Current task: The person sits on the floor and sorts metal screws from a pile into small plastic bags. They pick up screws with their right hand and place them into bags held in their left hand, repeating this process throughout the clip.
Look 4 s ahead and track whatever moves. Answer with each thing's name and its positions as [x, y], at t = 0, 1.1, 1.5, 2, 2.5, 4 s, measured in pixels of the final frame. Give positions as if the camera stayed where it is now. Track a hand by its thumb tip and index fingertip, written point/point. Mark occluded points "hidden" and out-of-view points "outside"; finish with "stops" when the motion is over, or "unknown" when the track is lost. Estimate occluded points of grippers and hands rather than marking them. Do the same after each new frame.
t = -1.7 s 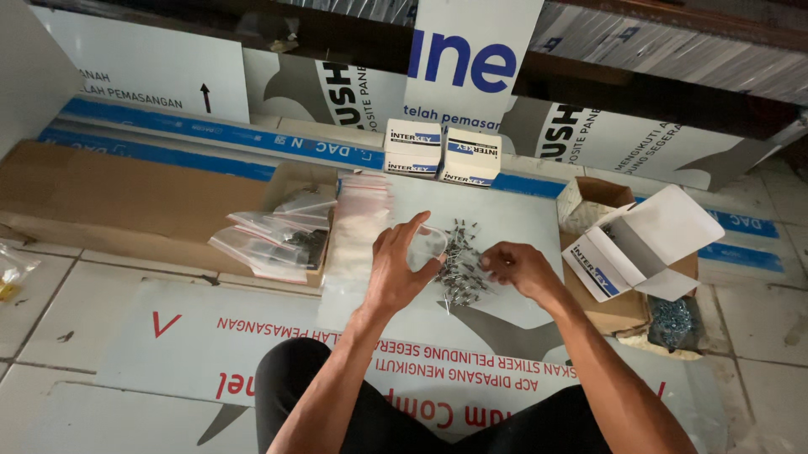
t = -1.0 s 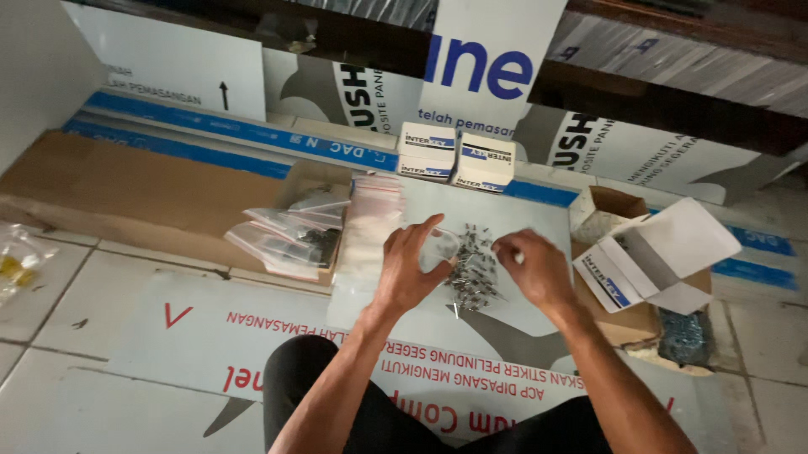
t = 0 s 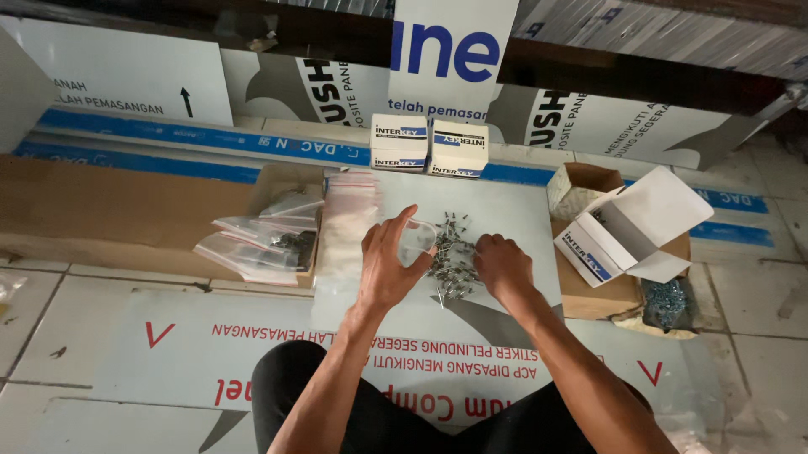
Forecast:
left hand: [429, 256]/[414, 206] [431, 261]/[421, 210] [425, 256]/[411, 208] [427, 256]/[414, 208] [430, 255]/[414, 208] [424, 247]/[393, 195]
right hand: [477, 258]/[481, 251] [427, 232]/[426, 224] [478, 256]/[475, 242] [473, 257]/[471, 255] [479, 246]/[474, 245] [458, 250]/[451, 242]

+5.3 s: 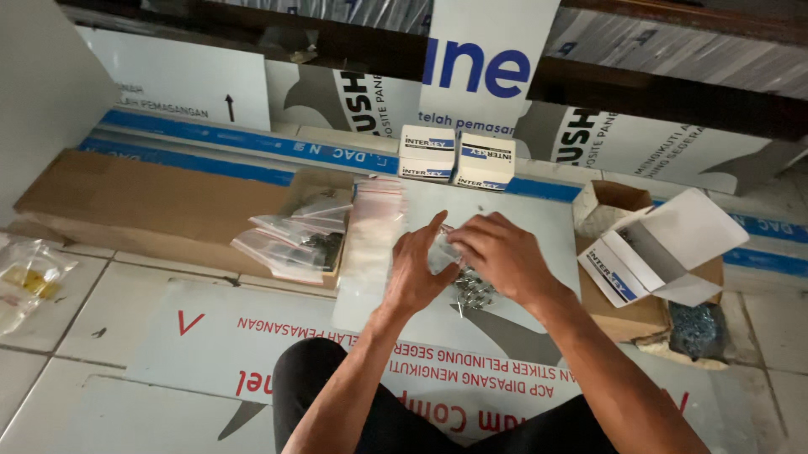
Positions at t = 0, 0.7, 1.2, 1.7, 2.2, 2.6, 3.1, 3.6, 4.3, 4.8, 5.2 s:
left hand: [457, 268]/[443, 211] [458, 262]/[438, 211] [458, 266]/[441, 209] [456, 266]/[426, 205] [457, 262]/[431, 206] [457, 263]/[430, 207] [455, 267]/[428, 206] [459, 262]/[434, 207] stops
right hand: [455, 243]/[448, 235] [504, 272]/[502, 270] [502, 247]/[501, 245] [478, 242]/[480, 237] [507, 292]/[506, 286] [508, 274]/[506, 270] [461, 245]/[462, 229] [510, 295]/[508, 291] [516, 277]/[515, 275] [498, 284]/[496, 279] [505, 268]/[504, 259]

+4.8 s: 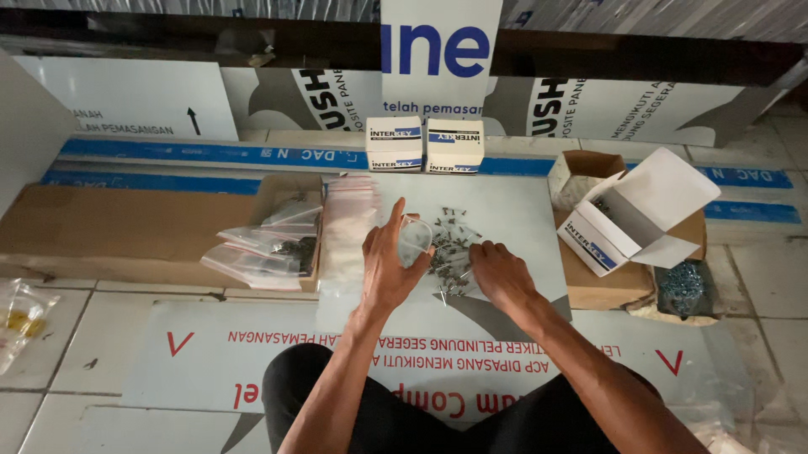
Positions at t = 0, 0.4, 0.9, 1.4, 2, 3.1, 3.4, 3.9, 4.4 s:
right hand: [477, 268]/[475, 263] [480, 251]/[479, 242] [428, 223]/[428, 209] [482, 290]/[473, 275] [484, 283]/[484, 282] [433, 230]/[429, 214] [428, 216]/[417, 205] [477, 242]/[474, 237] [488, 234]/[486, 234]

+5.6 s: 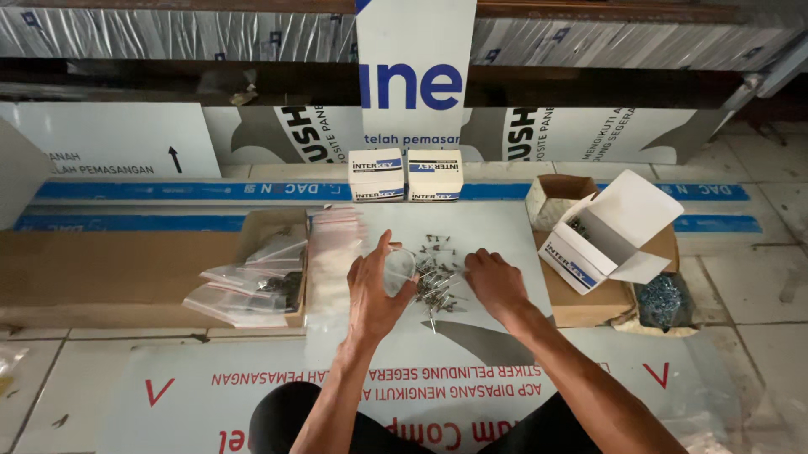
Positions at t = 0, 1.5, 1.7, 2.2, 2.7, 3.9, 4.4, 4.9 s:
right hand: [471, 276]/[469, 270] [451, 258]/[457, 260] [456, 269]/[456, 262] [458, 249]/[451, 242] [409, 256]/[408, 222] [460, 250]/[460, 249] [417, 244]/[416, 238] [411, 244]/[402, 242]

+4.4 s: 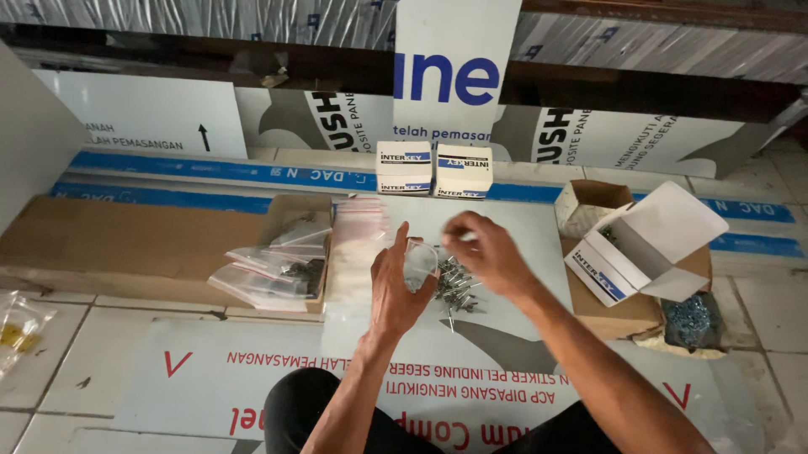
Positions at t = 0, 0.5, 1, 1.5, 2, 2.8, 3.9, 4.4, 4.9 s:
right hand: [446, 242]/[444, 237] [439, 242]/[430, 240] [479, 277]/[478, 272] [489, 272]/[485, 274] [470, 261]/[471, 259] [488, 269]/[483, 265] [465, 256]/[462, 240] [447, 234]/[442, 224] [468, 266]/[470, 263]

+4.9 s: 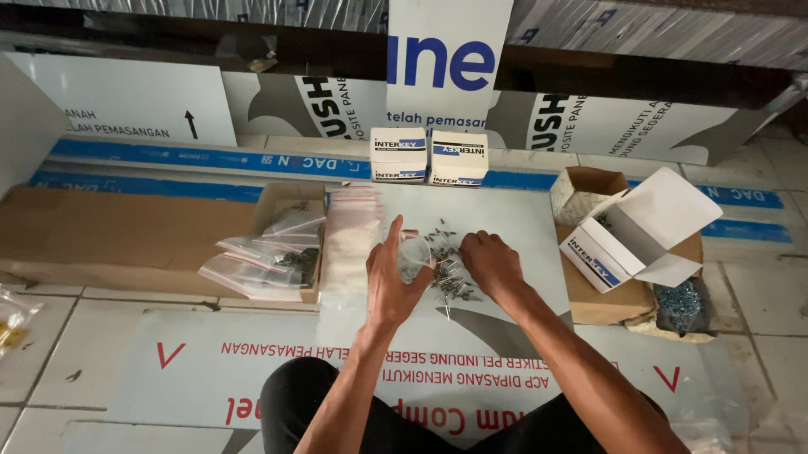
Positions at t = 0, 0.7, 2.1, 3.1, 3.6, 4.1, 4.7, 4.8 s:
small clear zip bag: [414, 256] [416, 252] [393, 245] [398, 233] [396, 235] stops
left hand: [432, 265]/[398, 218] [433, 267]/[401, 216] [415, 262]/[402, 229] [416, 248]/[401, 214] stops
right hand: [465, 254]/[467, 251] [427, 237]/[428, 230] [467, 258]/[473, 255] [472, 242]/[459, 225] [459, 247]/[460, 237] [472, 262]/[476, 255] [461, 252]/[456, 247] [461, 248]/[456, 243]

